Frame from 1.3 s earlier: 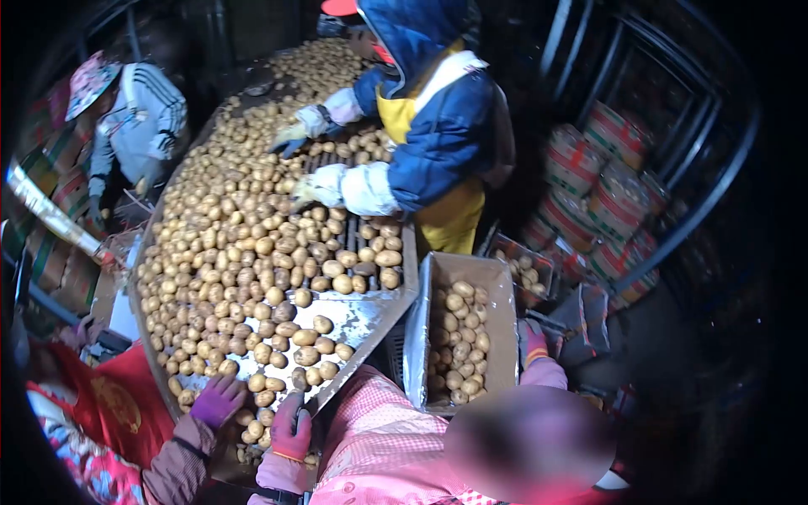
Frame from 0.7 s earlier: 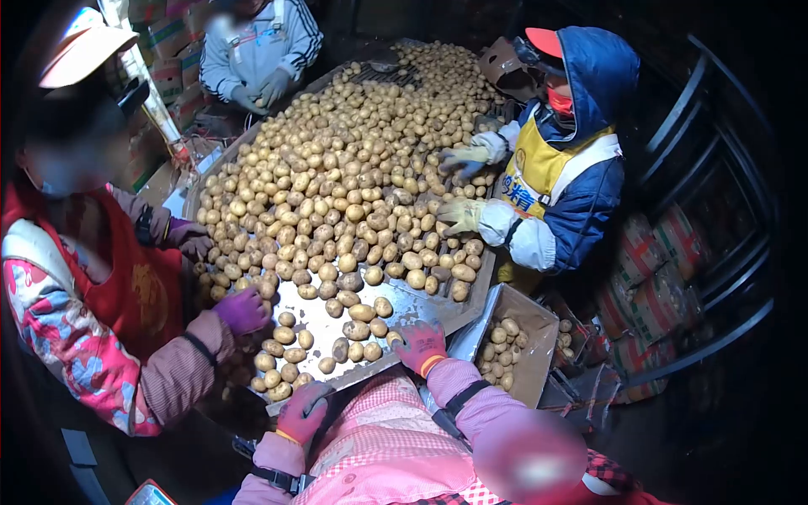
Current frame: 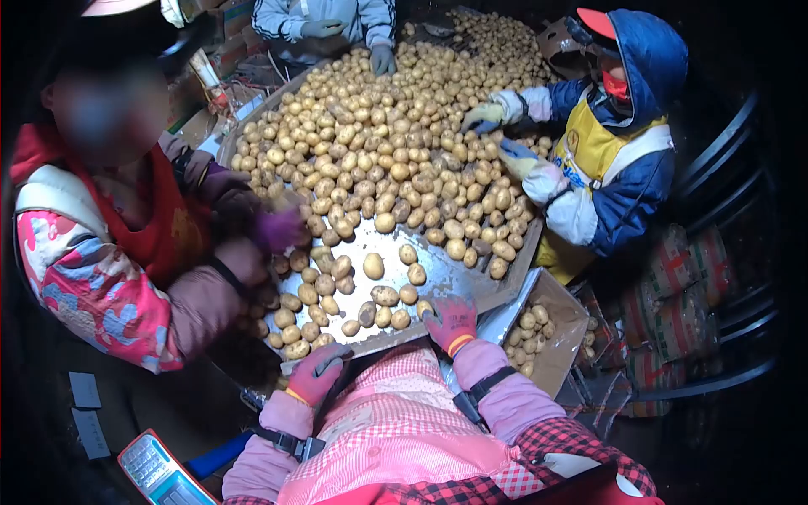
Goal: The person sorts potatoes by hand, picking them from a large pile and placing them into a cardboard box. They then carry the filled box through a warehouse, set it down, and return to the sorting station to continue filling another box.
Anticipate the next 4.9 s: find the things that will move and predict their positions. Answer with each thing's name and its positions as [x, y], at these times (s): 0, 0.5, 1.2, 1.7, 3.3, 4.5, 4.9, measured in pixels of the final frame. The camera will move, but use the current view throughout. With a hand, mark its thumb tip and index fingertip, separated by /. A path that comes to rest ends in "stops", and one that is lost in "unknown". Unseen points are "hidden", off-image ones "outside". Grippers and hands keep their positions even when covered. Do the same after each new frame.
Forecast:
oblong yellow potato: hidden hidden hidden hidden hidden [470, 314] [520, 339]
left hand: [339, 368]/[342, 351] [337, 363]/[342, 347] [336, 353]/[338, 339] stops
right hand: [425, 318]/[436, 299] [425, 317]/[435, 299] [449, 277]/[454, 264] [437, 267]/[445, 238] [465, 204]/[474, 185] [496, 296]/[470, 293] [547, 337]/[523, 324]

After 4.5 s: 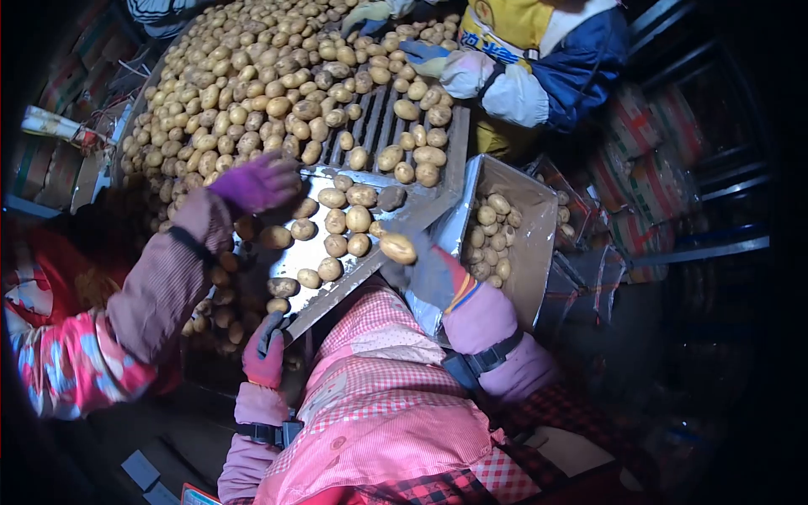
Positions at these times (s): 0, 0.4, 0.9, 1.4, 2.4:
oblong yellow potato: [398, 247] [475, 255] [465, 255] [481, 270] hidden
left hand: [278, 335]/[275, 317] [279, 333]/[277, 315] [279, 336]/[276, 317] [277, 335]/[275, 316] [302, 323]/[303, 303]
right hand: [422, 216]/[389, 221] [509, 244]/[474, 235] [491, 236]/[455, 236] [498, 250]/[476, 245] [599, 274]/[600, 273]

